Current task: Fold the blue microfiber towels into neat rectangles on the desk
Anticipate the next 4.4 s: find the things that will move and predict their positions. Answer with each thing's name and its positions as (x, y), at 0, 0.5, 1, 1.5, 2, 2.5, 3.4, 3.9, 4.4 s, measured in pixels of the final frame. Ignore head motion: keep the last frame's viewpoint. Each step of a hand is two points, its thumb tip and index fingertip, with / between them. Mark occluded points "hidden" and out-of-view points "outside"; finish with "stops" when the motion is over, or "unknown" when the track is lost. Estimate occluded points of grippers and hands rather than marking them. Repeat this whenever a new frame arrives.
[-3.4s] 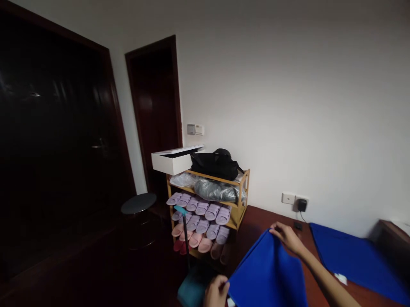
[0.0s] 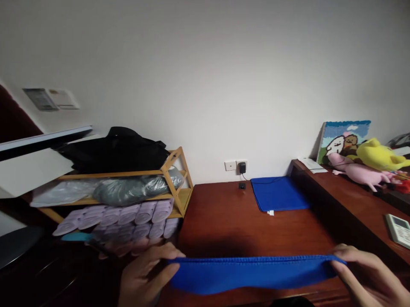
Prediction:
blue microfiber towel: (250, 273) (237, 254) (234, 250) (233, 248) (236, 254) (234, 258) (233, 256) (234, 254) (233, 250)
left hand: (177, 256)/(173, 255) (213, 219)/(210, 219) (219, 221)/(222, 216) (221, 227)/(219, 216) (214, 242)/(210, 228) (218, 257)/(211, 245) (218, 226)/(215, 217) (239, 225)/(236, 214) (220, 225)/(214, 216)
right hand: (330, 262)/(335, 255) (257, 212)/(259, 216) (247, 215)/(245, 211) (236, 220)/(237, 211) (250, 269)/(257, 254) (254, 233)/(254, 221) (252, 228)/(255, 218) stops

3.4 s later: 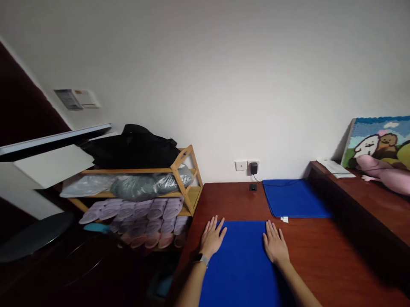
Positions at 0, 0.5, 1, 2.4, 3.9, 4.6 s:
left hand: (227, 228)/(224, 217) (249, 229)/(246, 217) (228, 227)/(223, 216) (217, 257)/(210, 240) (277, 290)/(272, 263) (214, 291)/(207, 266)
right hand: (263, 234)/(267, 222) (264, 233)/(266, 222) (264, 230)/(266, 219) (268, 255)/(270, 239) (275, 289)/(274, 267) (274, 288)/(275, 266)

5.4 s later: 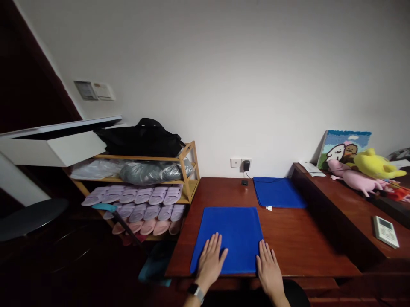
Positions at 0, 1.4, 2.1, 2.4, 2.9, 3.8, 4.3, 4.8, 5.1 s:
blue microfiber towel: (229, 238) (230, 240) (228, 232) (230, 226) (225, 221) (224, 231) (222, 238) (218, 246) (234, 274)
blue microfiber towel: (279, 193) (279, 193) (279, 193) (279, 193) (277, 190) (295, 236) (312, 247) stops
left hand: (226, 250)/(221, 235) (212, 239)/(206, 225) (236, 215)/(233, 207) (212, 219)/(208, 209) (204, 219)/(203, 210) unknown
right hand: (256, 257)/(258, 243) (252, 234)/(255, 224) (249, 218)/(251, 210) (250, 213)/(251, 208) (266, 207)/(267, 199) (275, 264)/(271, 253) (258, 275)/(249, 263) (265, 257)/(255, 246) (311, 249)/(298, 238)

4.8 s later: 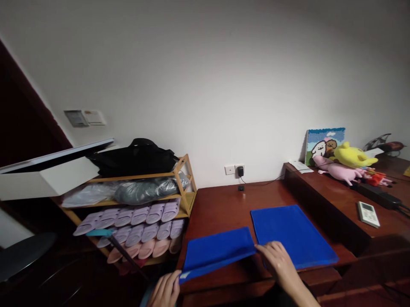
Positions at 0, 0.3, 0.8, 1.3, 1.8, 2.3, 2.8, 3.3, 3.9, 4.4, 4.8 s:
blue microfiber towel: (219, 252) (233, 271) (280, 227) (288, 209) (289, 233) (290, 233) (279, 235) (246, 241) stops
left hand: (172, 285)/(182, 275) (170, 260)/(184, 243) (245, 195)/(247, 196) (269, 227)/(273, 226) (272, 263)/(276, 263) (287, 244)/(286, 231) (277, 248)/(276, 232) (237, 258)/(240, 240) (260, 249)/(255, 234) (223, 260)/(216, 244) (269, 240)/(264, 226)
right hand: (264, 256)/(254, 246) (298, 238)/(287, 230) (314, 191)/(309, 190) (335, 221)/(329, 218) (336, 257)/(328, 254) (301, 241)/(298, 230) (295, 242)/(295, 231) (263, 248)/(264, 235) (272, 245)/(273, 234) stops

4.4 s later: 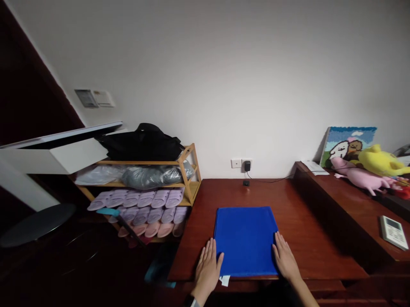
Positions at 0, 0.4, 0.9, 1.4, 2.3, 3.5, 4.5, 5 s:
left hand: (222, 253)/(216, 237) (271, 241)/(267, 226) (224, 238)/(217, 225) (268, 228)/(263, 215) (244, 215)/(241, 204) (261, 214)/(258, 206) (234, 205)/(229, 200) (236, 215)/(230, 207)
right hand: (273, 245)/(275, 233) (273, 246)/(275, 235) (270, 228)/(271, 219) (268, 226)/(268, 218) (263, 214)/(265, 208) (264, 214)/(265, 207) (263, 211)/(264, 205) (263, 211)/(265, 205)

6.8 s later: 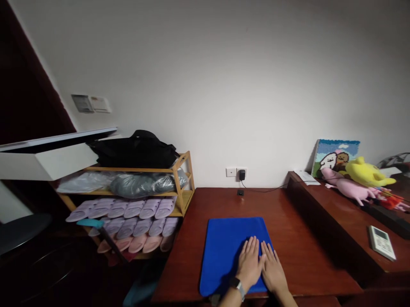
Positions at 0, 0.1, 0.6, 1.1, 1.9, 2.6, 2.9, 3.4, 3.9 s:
left hand: (261, 256)/(258, 240) (264, 258)/(260, 242) (205, 268)/(201, 252) (266, 269)/(261, 250) (250, 264)/(249, 245) (215, 273)/(209, 253) (230, 259)/(225, 240) (230, 249)/(224, 234) (223, 250)/(215, 236)
right hand: (260, 260)/(259, 247) (260, 260)/(259, 246) (260, 259)/(262, 245) (265, 271)/(265, 255) (267, 278)/(268, 261) (264, 261)/(264, 248) (259, 253)/(261, 241) (259, 253)/(262, 241) (257, 237)/(259, 227)

